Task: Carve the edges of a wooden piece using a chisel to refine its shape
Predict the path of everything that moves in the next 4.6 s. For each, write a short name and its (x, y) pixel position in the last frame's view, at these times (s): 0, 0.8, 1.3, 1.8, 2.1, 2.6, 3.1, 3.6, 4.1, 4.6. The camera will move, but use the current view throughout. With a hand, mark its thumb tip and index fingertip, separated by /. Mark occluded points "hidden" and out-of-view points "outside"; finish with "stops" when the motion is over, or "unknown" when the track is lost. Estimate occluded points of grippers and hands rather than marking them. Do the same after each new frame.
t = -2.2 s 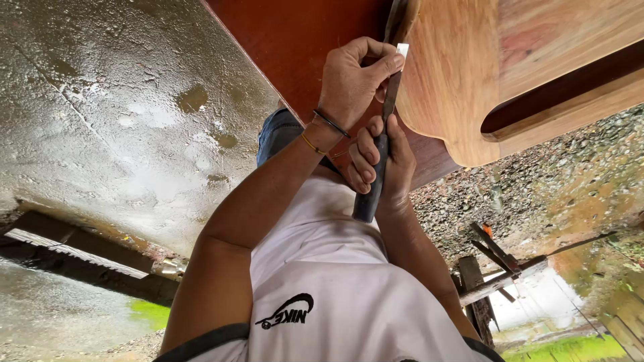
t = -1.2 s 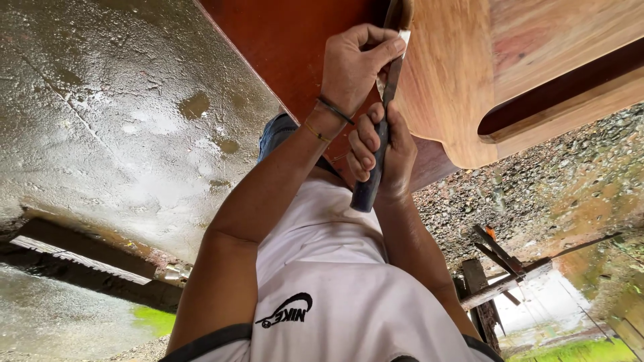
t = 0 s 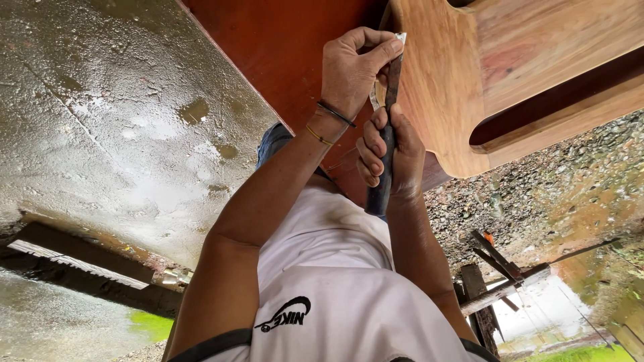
black-handled chisel: (388, 124) (391, 115) (387, 126) (401, 112) (402, 104) (392, 123) (400, 119) (396, 123) (395, 138) (397, 139)
left hand: (398, 42)/(398, 44) (390, 39)/(389, 44) (399, 46)/(396, 51) (400, 31)/(399, 34) (400, 18)/(386, 40) (398, 45)/(399, 49) (401, 41)/(402, 46) (392, 50)/(380, 68) (402, 67)/(400, 70) (403, 63)/(402, 70)
right hand: (393, 108)/(382, 126) (396, 104)/(381, 123) (394, 110)/(381, 127) (406, 95)/(392, 117) (405, 85)/(392, 107) (398, 105)/(383, 125) (407, 104)/(393, 124) (401, 107)/(385, 128) (402, 121)/(389, 140) (404, 120)/(392, 137)

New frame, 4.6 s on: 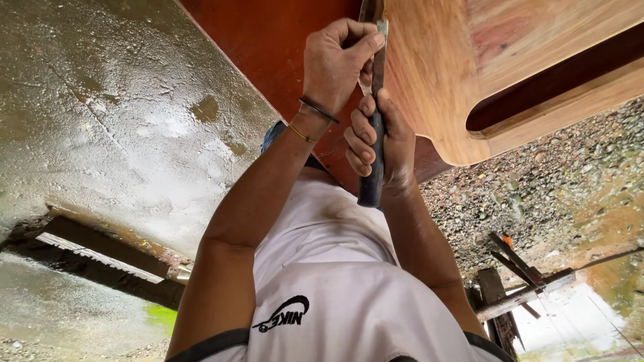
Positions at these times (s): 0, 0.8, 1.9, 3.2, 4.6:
black-handled chisel: (376, 114) (395, 90) (379, 96) (336, 99) (367, 116)
left hand: (380, 34)/(379, 41) (381, 5)/(378, 17) (377, 17)/(377, 23) (365, 24)/(362, 37) (373, 39)/(372, 46)
right hand: (382, 93)/(368, 111) (396, 65)/(386, 91) (382, 75)/(370, 101) (348, 79)/(325, 96) (376, 97)/(362, 120)

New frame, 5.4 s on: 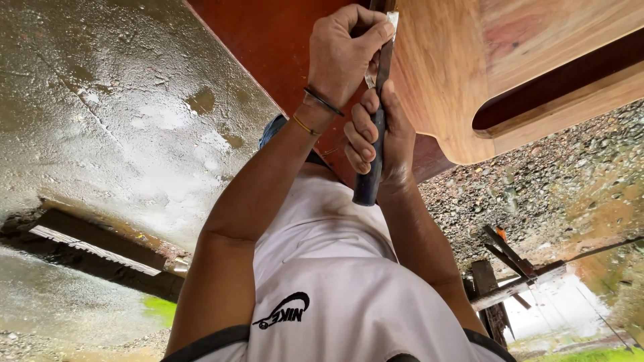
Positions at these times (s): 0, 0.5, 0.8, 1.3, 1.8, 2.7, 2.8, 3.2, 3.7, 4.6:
black-handled chisel: (378, 109) (388, 104) (388, 99) (398, 86) (401, 97) (380, 105) (381, 103) (378, 107) (378, 101) (365, 105)
left hand: (390, 23)/(387, 33) (391, 17)/(390, 27) (391, 14)/(390, 23) outside/(386, 12) (379, 35)/(383, 36) (380, 58)/(376, 34) (380, 56)/(377, 31) (380, 57)/(379, 31) (379, 45)/(384, 44) (374, 49)/(377, 29)
right hand: (389, 87)/(373, 109) (395, 81)/(380, 107) (397, 75)/(383, 103) (403, 58)/(390, 91) (406, 90)/(381, 109) (386, 109)/(391, 70) (387, 109)/(391, 68) (383, 108)/(389, 71) (387, 93)/(390, 62) (364, 103)/(376, 65)

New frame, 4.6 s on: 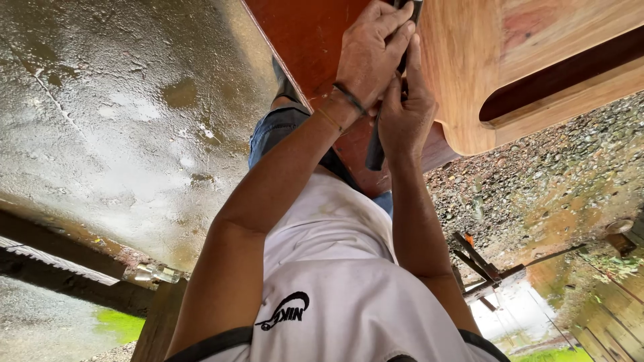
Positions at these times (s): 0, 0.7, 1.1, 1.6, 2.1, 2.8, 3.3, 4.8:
black-handled chisel: (396, 80) (394, 82) (395, 80) (423, 86) (411, 109) (392, 105) (394, 102) (397, 93)
left hand: (411, 23)/(414, 4) (409, 23)/(411, 4) (408, 19)/(415, 5) (392, 12)/outside (387, 61)/(400, 28) (400, 50)/(398, 52) (403, 42)/(403, 43) (410, 26)/(408, 32)
right hand: (397, 78)/(417, 36) (394, 79)/(414, 37) (395, 78)/(413, 32) (423, 80)/(453, 48) (411, 104)/(420, 74) (387, 105)/(408, 74) (387, 119)/(406, 87) (389, 109)/(409, 77)

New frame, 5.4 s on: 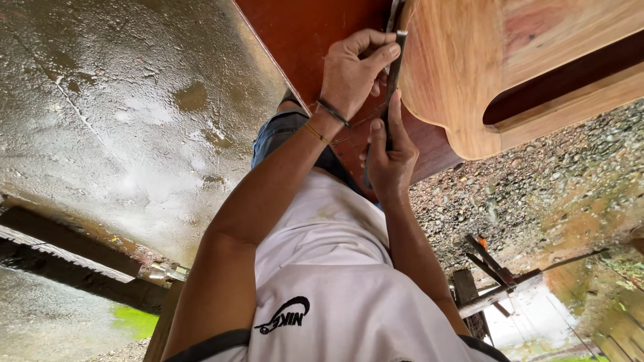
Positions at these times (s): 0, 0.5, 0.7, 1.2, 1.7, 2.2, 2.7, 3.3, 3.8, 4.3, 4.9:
black-handled chisel: (386, 109) (387, 102) (384, 105) (389, 97) (429, 115) (393, 123) (392, 116) (391, 117) (389, 120) (391, 113) (393, 109)
left hand: (396, 48)/(398, 42) (398, 37)/(401, 35) (397, 39)/(400, 39) (401, 25)/(394, 47) (397, 62)/(395, 61) (390, 67)/(392, 62) (392, 55)/(396, 53) (394, 54)/(396, 52) (392, 55)/(396, 56) (396, 49)/(398, 50) (401, 43)/(400, 45)
right hand: (377, 124)/(398, 95) (377, 115)/(398, 85) (375, 117)/(395, 87) (380, 109)/(403, 79) (416, 137)/(440, 107) (387, 139)/(403, 110) (386, 132)/(401, 104) (385, 133)/(400, 104) (384, 133)/(398, 104) (385, 129)/(401, 99) (388, 125)/(401, 95)

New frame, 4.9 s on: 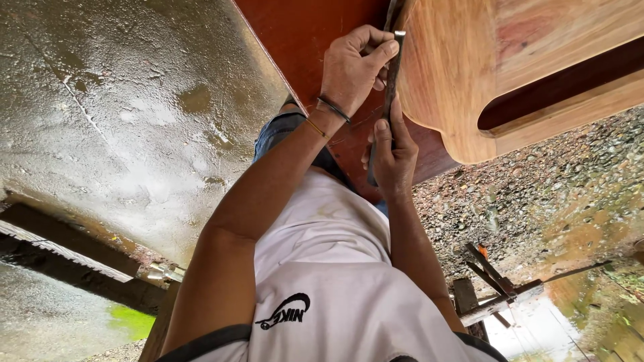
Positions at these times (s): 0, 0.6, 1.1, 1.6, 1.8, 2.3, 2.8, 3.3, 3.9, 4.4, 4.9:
black-handled chisel: (386, 109) (389, 100) (397, 87) (475, 72) (484, 75) (466, 73) (463, 62) (458, 57) (422, 73) (413, 71) (414, 64)
left hand: (394, 44)/(394, 46) (398, 30)/(399, 36) (410, 9)/(406, 18) outside outside outside/(405, 5) outside outside outside outside outside
right hand: (381, 124)/(395, 95) (382, 115)/(395, 87) (390, 104)/(406, 73) (456, 99)/(460, 87) (474, 102)/(463, 85) (467, 92)/(451, 73) (464, 80)/(449, 62) (458, 70)/(449, 47) (425, 71)/(423, 35) (412, 61)/(418, 22) (416, 52)/(421, 12)

